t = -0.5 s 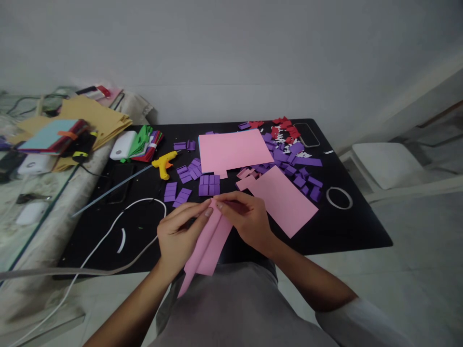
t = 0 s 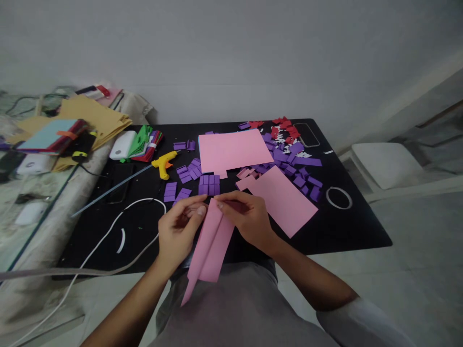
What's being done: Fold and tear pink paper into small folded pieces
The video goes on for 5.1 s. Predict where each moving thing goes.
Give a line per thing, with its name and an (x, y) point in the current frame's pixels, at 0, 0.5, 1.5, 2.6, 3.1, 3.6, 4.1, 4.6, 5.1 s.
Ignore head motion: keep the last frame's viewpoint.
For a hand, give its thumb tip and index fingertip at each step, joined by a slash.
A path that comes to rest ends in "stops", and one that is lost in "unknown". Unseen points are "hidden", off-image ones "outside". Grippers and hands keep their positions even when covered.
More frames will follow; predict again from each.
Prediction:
folded pink paper strip: (210, 243) (216, 236) (227, 230) (215, 223) (212, 217) stops
left hand: (204, 208)/(206, 198) (210, 201)/(208, 209) (207, 196)/(205, 202) (186, 222)/(181, 225) (216, 232)/(225, 224) (219, 227)/(224, 220) (216, 229)/(224, 223) (217, 232)/(225, 225) (218, 231)/(229, 222)
right hand: (217, 203)/(214, 199) (215, 202)/(215, 194) (215, 205)/(220, 194) (239, 228)/(237, 215) (238, 220)/(230, 211) (236, 224)/(229, 225) (237, 226)/(228, 226) (243, 219)/(232, 221) (242, 217)/(232, 216)

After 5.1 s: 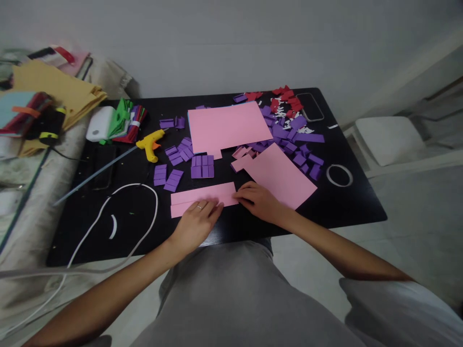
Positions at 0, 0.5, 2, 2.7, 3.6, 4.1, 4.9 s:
folded pink paper strip: (204, 198) (204, 198) (205, 197) (213, 198) (224, 227) (224, 229) (213, 210)
left hand: (213, 213)/(225, 204) (216, 215)/(226, 206) (199, 214)/(206, 207) (192, 218)/(197, 209) (200, 250)/(208, 245) (201, 246)/(207, 245) (196, 230)/(197, 226)
right hand: (238, 198)/(227, 198) (241, 199)/(232, 197) (221, 210)/(209, 207) (221, 212)/(218, 205) (223, 246)/(217, 246) (230, 242)/(226, 240) (238, 225)/(231, 217)

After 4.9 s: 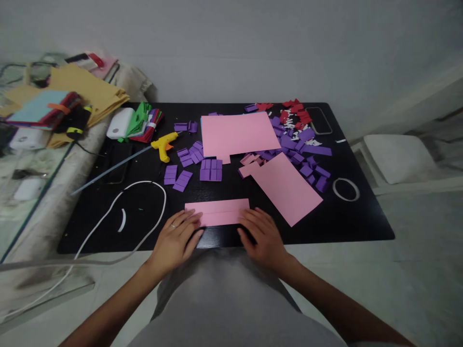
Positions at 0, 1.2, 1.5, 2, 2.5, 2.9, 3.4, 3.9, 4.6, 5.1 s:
folded pink paper strip: (218, 213) (217, 210) (221, 237) (211, 212) (207, 226) (203, 219) (199, 226) (195, 234) (194, 238) (197, 235)
left hand: (200, 231)/(201, 227) (190, 228)/(186, 211) (181, 224)/(190, 212) (218, 194)/(216, 193) (207, 197)/(212, 199) (218, 198)/(216, 201) (219, 196)/(221, 197) (221, 199)/(217, 206) (222, 204)/(219, 210) (224, 204)/(221, 210)
right hand: (241, 229)/(235, 221) (215, 246)/(216, 213) (229, 246)/(222, 244) (217, 210)/(221, 206) (219, 193)/(223, 196) (224, 193)/(219, 188) (220, 201)/(223, 196) (222, 206)/(223, 199) (224, 209)/(226, 207) (224, 210)/(227, 202)

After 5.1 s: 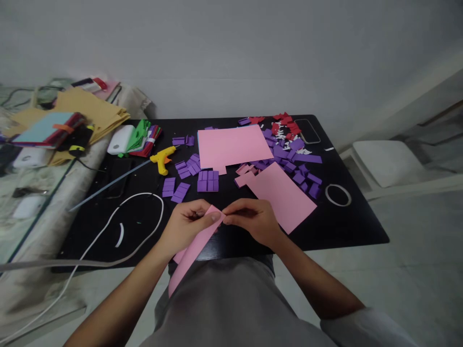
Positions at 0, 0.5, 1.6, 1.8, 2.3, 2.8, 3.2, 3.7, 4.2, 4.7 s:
folded pink paper strip: (195, 247) (196, 247) (201, 245) (214, 224) (215, 236) (220, 252) stops
left hand: (221, 214)/(219, 221) (218, 210)/(218, 217) (217, 220)/(216, 227) (205, 225)/(200, 233) (195, 235)/(193, 239) (197, 264)/(204, 257) (199, 263)/(203, 260) (199, 263)/(203, 260) (205, 266)/(217, 257) (207, 266)/(220, 257)
right hand: (221, 221)/(224, 213) (221, 216)/(224, 217) (227, 205)/(229, 210) (241, 197)/(242, 203) (223, 243)/(215, 238) (226, 260)/(219, 258) stops

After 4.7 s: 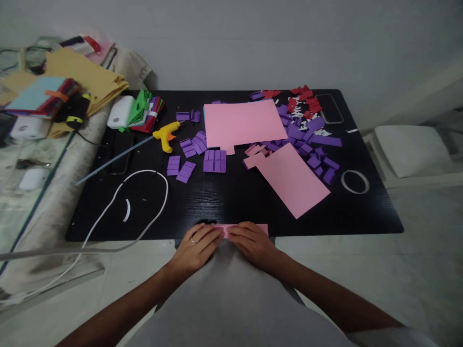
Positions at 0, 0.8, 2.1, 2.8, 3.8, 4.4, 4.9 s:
folded pink paper strip: (227, 231) (227, 231) (233, 231) (221, 212) (222, 225) (224, 206) (223, 170)
left hand: (212, 243)/(225, 236) (196, 240)/(206, 234) (208, 244)/(221, 232) (206, 226)/(211, 212) (223, 230)/(227, 219) (220, 197)/(212, 201) (230, 170)/(224, 164)
right hand: (232, 240)/(225, 238) (232, 240)/(225, 240) (256, 236)/(252, 229) (237, 223)/(228, 212) (242, 229)/(238, 218) (239, 203)/(241, 185) (222, 155)/(228, 150)

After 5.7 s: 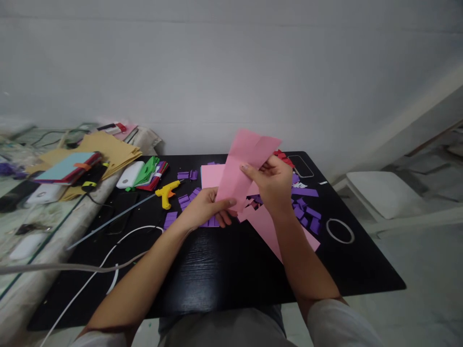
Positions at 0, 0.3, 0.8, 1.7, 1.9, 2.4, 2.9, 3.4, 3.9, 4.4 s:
folded pink paper strip: (245, 172) (250, 170) (222, 197) (212, 179) (216, 177) (222, 174) (221, 169) (220, 188) (218, 176) (217, 167)
left hand: (242, 203)/(236, 206) (225, 200)/(225, 196) (223, 193)/(219, 188) (210, 181)/(205, 177) (212, 182)/(206, 181) (209, 180)/(209, 178) (208, 179)/(208, 177) (213, 191)/(212, 178) (215, 192)/(216, 181) (211, 180)/(194, 171)
right hand: (241, 163)/(247, 160) (248, 163)/(252, 156) (219, 185)/(224, 177) (221, 183)/(227, 176) (224, 180)/(230, 175) (225, 181)/(229, 178) (226, 178)/(228, 178) (230, 192)/(222, 178) (222, 190)/(220, 183) (221, 180)/(235, 165)

